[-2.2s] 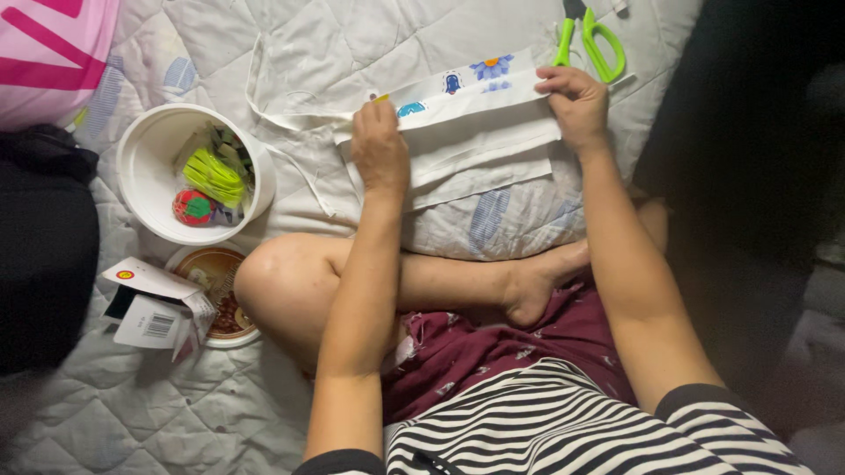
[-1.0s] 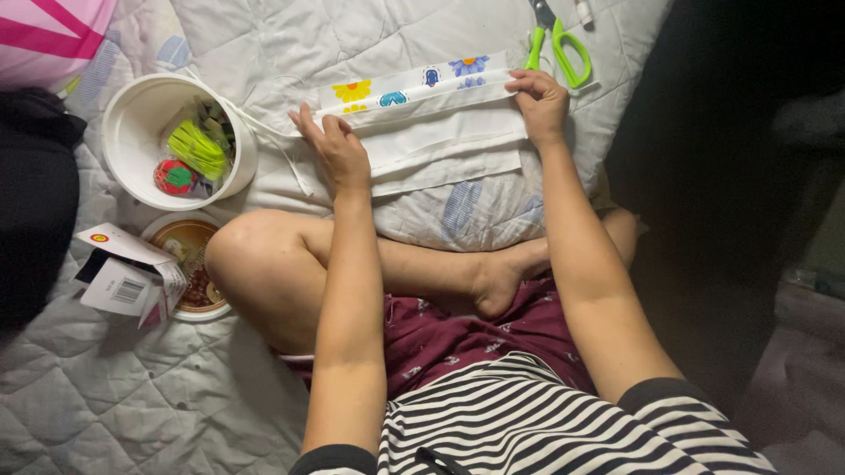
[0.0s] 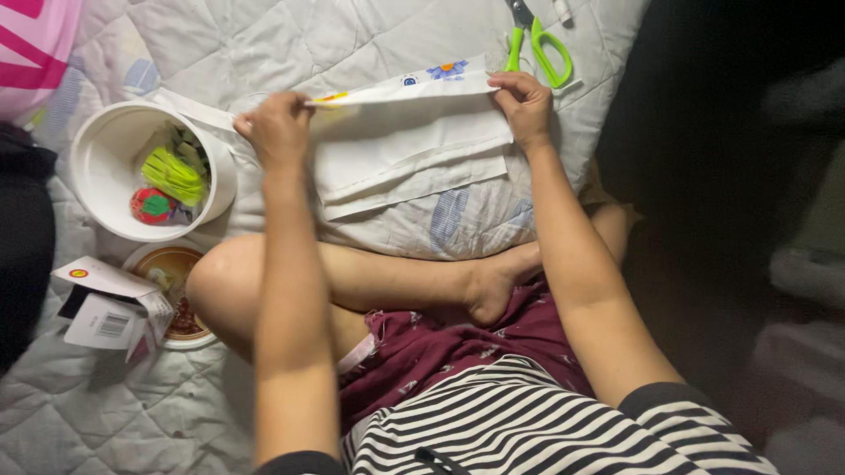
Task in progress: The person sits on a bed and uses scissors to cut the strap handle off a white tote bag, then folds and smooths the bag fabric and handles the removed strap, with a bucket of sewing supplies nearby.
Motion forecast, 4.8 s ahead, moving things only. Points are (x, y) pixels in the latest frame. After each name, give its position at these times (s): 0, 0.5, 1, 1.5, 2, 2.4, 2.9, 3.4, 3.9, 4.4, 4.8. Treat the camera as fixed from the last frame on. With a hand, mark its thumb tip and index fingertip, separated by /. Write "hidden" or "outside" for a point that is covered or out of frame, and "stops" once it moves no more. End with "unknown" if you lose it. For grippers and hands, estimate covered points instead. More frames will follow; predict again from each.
white printed tote bag fabric: (412, 141) (408, 133) (410, 128) (413, 128) (411, 130) (416, 119) (414, 117) (411, 125) (414, 125) (412, 127) (409, 129)
white fabric strap: (224, 120) (217, 116) (217, 115) (287, 111) (266, 113) stops
left hand: (308, 106)/(305, 103) (305, 95)/(297, 93) (302, 96)/(297, 96) (285, 88)/(267, 107) (290, 75)/(280, 62) (413, 115)/(368, 71) (404, 112)/(348, 78) (395, 129)/(364, 92) (388, 178)/(376, 130) (416, 216)/(380, 171) (405, 214)/(356, 180)
right hand: (499, 93)/(493, 83) (495, 52)/(493, 47) (483, 40)/(498, 43) (485, 42)/(499, 46) (482, 42)/(500, 46) (435, 85)/(450, 43) (427, 86)/(438, 41) (452, 115)/(462, 68) (473, 167)/(476, 125) (445, 198)/(441, 159) (480, 172)/(475, 148)

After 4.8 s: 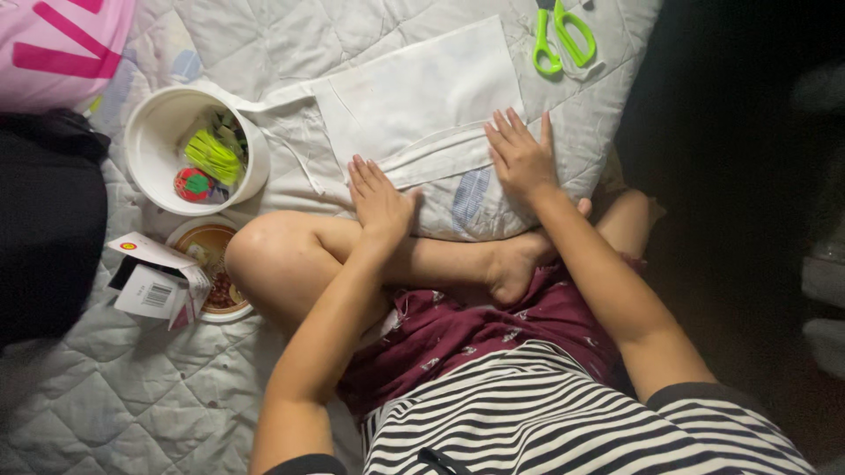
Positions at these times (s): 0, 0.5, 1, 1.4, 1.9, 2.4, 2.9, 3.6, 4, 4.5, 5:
white printed tote bag fabric: (422, 106) (421, 101) (423, 102) (424, 103) (420, 98) (427, 94) (414, 101) (416, 96) (427, 97) (429, 94) (436, 91)
left hand: (417, 192)/(370, 157) (390, 149)/(389, 146) (346, 139)/(340, 143) (346, 142)/(339, 146) (352, 116)/(347, 106) (417, 97)/(393, 56) (356, 84)/(323, 55) (325, 86)/(302, 83) (405, 85)/(386, 46) (416, 89)/(393, 51) (452, 96)/(419, 46)
right hand: (494, 149)/(489, 124) (501, 107)/(506, 104) (496, 79)/(511, 80) (494, 81)/(510, 82) (491, 91)/(500, 88) (426, 84)/(432, 37) (433, 72)/(451, 28) (434, 68)/(455, 24) (415, 80)/(418, 38) (441, 63)/(445, 21) (473, 37)/(481, 14)

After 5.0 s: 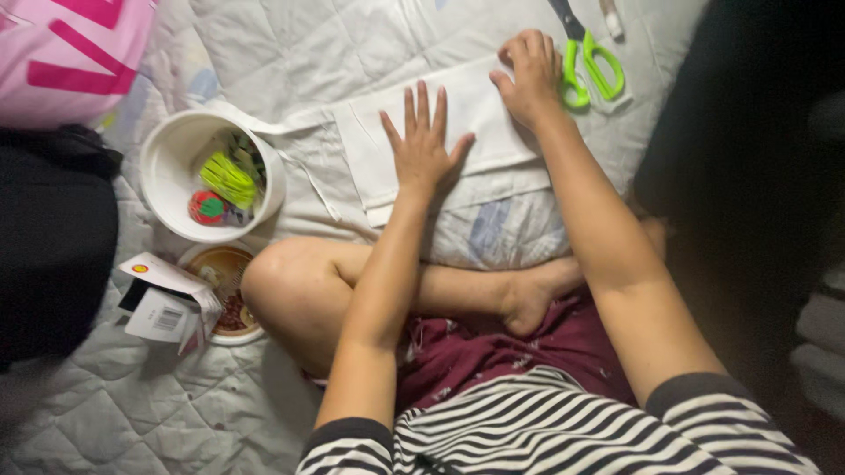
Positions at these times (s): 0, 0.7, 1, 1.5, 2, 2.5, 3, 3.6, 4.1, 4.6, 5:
white printed tote bag fabric: (456, 129) (451, 135) (451, 133) (450, 134) (451, 134) (455, 136) (455, 132) (445, 136) stops
white fabric strap: (304, 120) (304, 120) (304, 120) (304, 120) (304, 120) (304, 120) (304, 120) (304, 120) (298, 127) (337, 110) (343, 110)
left hand: (471, 135)/(439, 87) (476, 132)/(442, 85) (475, 133)/(443, 85) (475, 132)/(443, 85) (479, 136)/(443, 87) (481, 141)/(444, 85) (485, 132)/(445, 76) (432, 165)/(399, 103) (368, 120)/(344, 103) (357, 109)/(341, 110) (353, 113)/(341, 117)
right hand: (493, 78)/(502, 57) (496, 76)/(509, 56) (502, 72)/(511, 56) (504, 71)/(510, 52) (514, 59)/(524, 44) (518, 63)/(532, 46) stops

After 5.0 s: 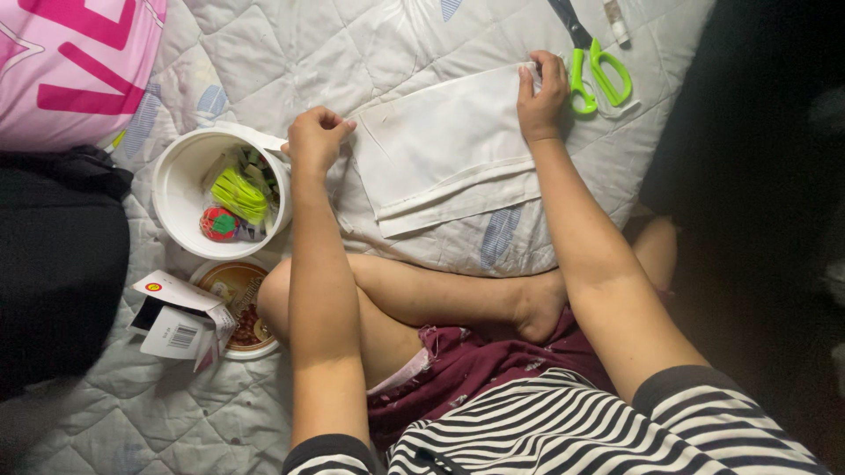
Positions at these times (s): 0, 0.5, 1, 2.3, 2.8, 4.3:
white fabric strap: (343, 121) (337, 117) (336, 118) (334, 115) (334, 117) (325, 125)
left hand: (353, 124)/(342, 128) (349, 123)/(331, 113) (342, 125)/(337, 112) (338, 123)/(333, 109) (334, 124)/(331, 109) (344, 117)/(344, 133)

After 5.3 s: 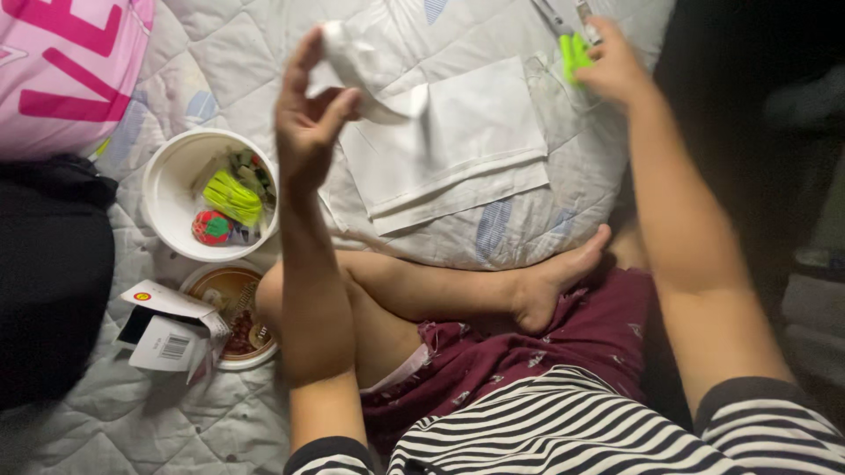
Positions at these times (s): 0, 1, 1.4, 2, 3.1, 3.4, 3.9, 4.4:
white fabric strap: (363, 82) (355, 69) (351, 91) (373, 88) (381, 94) (377, 94) (376, 96) (357, 101)
green-handled scissors: (570, 47) (582, 47) (582, 47) (582, 47) (582, 47) (567, 41) (560, 49) (447, 141)
left hand: (352, 97)/(308, 30) (355, 80)/(310, 27) (319, 77)/(278, 36) (333, 106)/(314, 103) (331, 104)/(327, 106) (329, 108)/(327, 110) (328, 113)/(320, 110) (308, 111)/(307, 120)
right hand: (573, 76)/(587, 22) (457, 125)/(463, 73) (434, 123)/(422, 82) (502, 48)/(510, 61) (505, 46)/(520, 50) (545, 68)/(571, 43) (555, 91)/(577, 31) (474, 152)/(453, 134)

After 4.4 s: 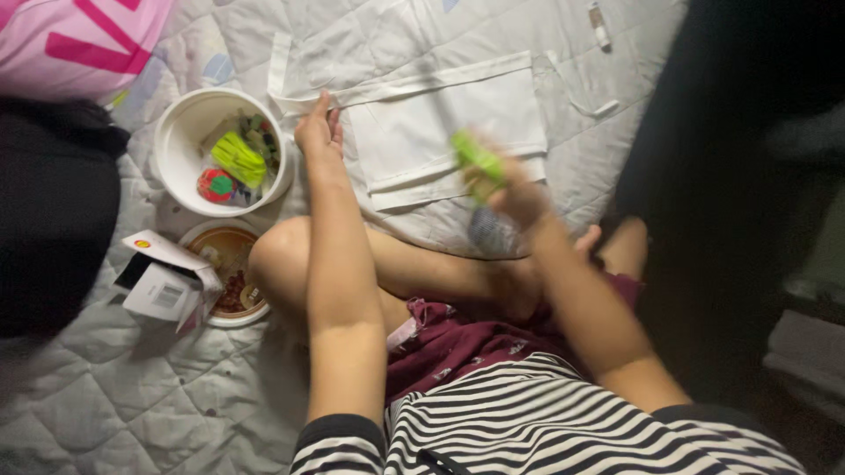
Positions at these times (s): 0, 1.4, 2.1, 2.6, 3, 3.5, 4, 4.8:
white fabric strap: (376, 91) (389, 98) (389, 97) (390, 96) (391, 95) (392, 94) (435, 91) (455, 90)
green-handled scissors: (465, 142) (357, 154) (355, 148) (356, 147) (358, 142) (360, 143) (441, 173) (478, 169)
short white strap offcut: hidden hidden hidden hidden hidden hidden (237, 9) outside
left hand: (326, 95)/(323, 104) (340, 106)/(341, 111) (343, 100)/(349, 106) (341, 101)/(347, 105) (340, 101)/(347, 105) (340, 104)/(349, 106) (285, 50)/(252, 30) (431, 138)/(435, 104)
right hand: (488, 156)/(469, 136) (353, 170)/(354, 155) (358, 167)/(354, 156) (358, 168)/(355, 150) (361, 161)/(355, 147) (365, 162)/(356, 147) (464, 195)/(428, 171) (488, 192)/(466, 169)

